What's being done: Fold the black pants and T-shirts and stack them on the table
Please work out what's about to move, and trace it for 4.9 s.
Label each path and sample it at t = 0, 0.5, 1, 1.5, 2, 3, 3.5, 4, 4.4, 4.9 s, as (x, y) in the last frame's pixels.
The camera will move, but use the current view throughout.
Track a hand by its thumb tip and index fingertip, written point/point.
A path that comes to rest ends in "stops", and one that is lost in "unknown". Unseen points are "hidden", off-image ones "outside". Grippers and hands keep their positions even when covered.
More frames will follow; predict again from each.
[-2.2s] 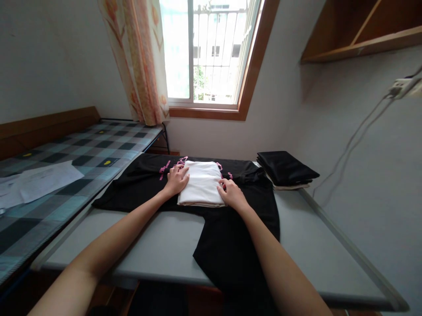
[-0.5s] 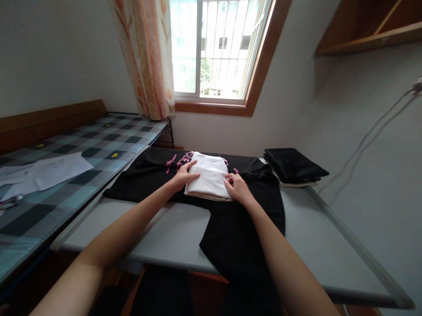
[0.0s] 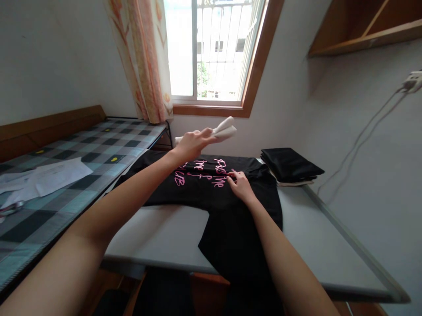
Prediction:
folded white garment: (216, 133) (209, 170) stops
left hand: (203, 147)/(218, 142) (197, 184)/(204, 179) (189, 182)/(192, 182) (187, 182)/(190, 181) (185, 182)/(189, 182) (192, 182)/(193, 171) (193, 183)/(194, 173) (192, 182)/(194, 174) (187, 183)/(193, 181) (185, 179)/(186, 181)
right hand: (228, 177)/(227, 174) (233, 175)/(232, 174) (234, 179)/(233, 184) (232, 176)/(234, 183) (230, 185)/(227, 180) (218, 172)/(216, 171) (201, 165)/(205, 160) (221, 177)/(223, 170) (225, 185)/(222, 179) (231, 181)/(229, 181)

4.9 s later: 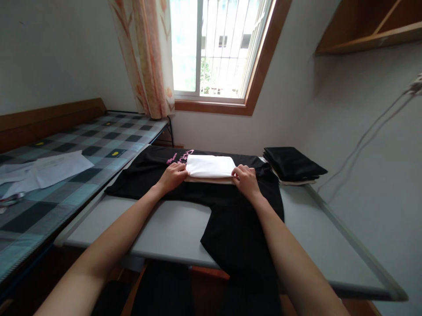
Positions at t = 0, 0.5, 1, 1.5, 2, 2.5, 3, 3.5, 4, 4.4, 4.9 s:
folded white garment: (210, 168) (211, 169) (211, 169) (211, 168) (210, 167) (210, 165) (206, 163) (218, 181) (219, 182) (285, 149) (302, 160)
left hand: (188, 174)/(188, 177) (186, 181)/(188, 182) (191, 178)/(188, 180) (197, 184)/(204, 180) (200, 180)/(205, 178) (197, 177)/(205, 173) (194, 169)/(201, 163) (204, 161)/(206, 157) (201, 160)/(203, 156) (190, 177)/(194, 176) (192, 185)/(198, 184)
right hand: (234, 178)/(232, 178) (229, 180)/(231, 182) (229, 177)/(232, 181) (226, 177)/(229, 178) (218, 183)/(213, 177) (223, 176)/(218, 171) (227, 169)/(219, 162) (237, 165)/(231, 161) (213, 170)/(214, 166) (277, 126)/(283, 129) (284, 151)/(283, 152)

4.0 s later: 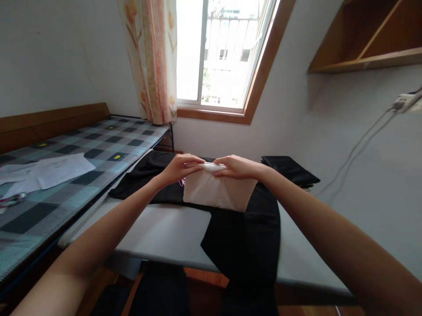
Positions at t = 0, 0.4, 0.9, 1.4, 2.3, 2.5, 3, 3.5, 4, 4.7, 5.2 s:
folded white garment: (220, 188) (281, 159) (297, 170) (294, 168) stops
black T-shirt with pink lettering: (227, 219) (227, 219) (227, 219) (227, 219) (227, 219) (227, 219) (211, 191) (211, 186) (209, 177) (209, 169) (209, 168)
left hand: (203, 166)/(205, 163) (191, 182)/(195, 181) (193, 190)/(199, 189) (194, 192)/(198, 193) (194, 192)/(199, 194) (195, 192)/(199, 194) (189, 186)/(185, 175) (185, 176)/(179, 167) (186, 168)/(180, 161) unknown
right hand: (214, 176)/(215, 172) (273, 138)/(279, 141) (280, 160)/(279, 161) (273, 162)/(271, 163) (267, 170)/(273, 159) (259, 171)/(264, 160) (235, 185)/(241, 177) (231, 180)/(240, 174) unknown

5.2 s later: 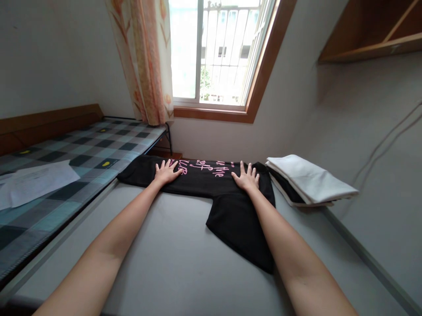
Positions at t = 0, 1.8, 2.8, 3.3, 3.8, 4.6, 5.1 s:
black T-shirt with pink lettering: (208, 181) (203, 184) (203, 196) stops
left hand: (183, 170)/(177, 162) (117, 172)/(115, 168) (144, 191)/(145, 188) (184, 215)/(187, 211) (183, 211)/(182, 213) (152, 192)/(154, 190) (109, 201)/(124, 195)
right hand: (232, 172)/(242, 163) (236, 194)/(240, 185) (263, 201)/(265, 193) (275, 208)/(277, 211) (274, 207)/(275, 203) (278, 207)/(277, 203) (277, 207)/(276, 202)

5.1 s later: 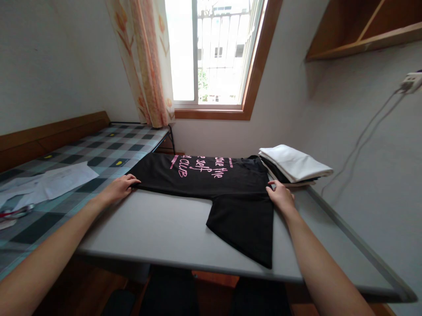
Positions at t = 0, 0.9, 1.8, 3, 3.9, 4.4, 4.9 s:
left hand: (130, 188)/(141, 184) (140, 192)/(138, 194) (212, 205)/(223, 202) (216, 181)/(214, 176) (216, 191)/(216, 183) (217, 193)/(221, 190) (217, 194)/(219, 184)
right hand: (268, 188)/(268, 185) (264, 183)/(264, 181) (245, 189)/(245, 181) (256, 186)/(252, 184) (254, 188)/(251, 184) (252, 188)/(252, 187) (241, 190)/(237, 176)

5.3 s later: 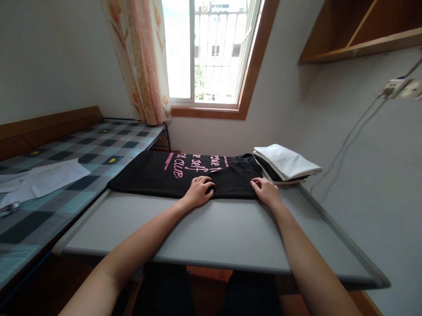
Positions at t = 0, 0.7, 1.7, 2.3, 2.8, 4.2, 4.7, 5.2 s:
left hand: (213, 191)/(215, 186) (208, 186)/(210, 182) (208, 183)/(207, 176) (207, 182)/(204, 179) (209, 177)/(210, 174) (223, 188)/(223, 179) (225, 194)/(227, 193) (225, 195)/(224, 197)

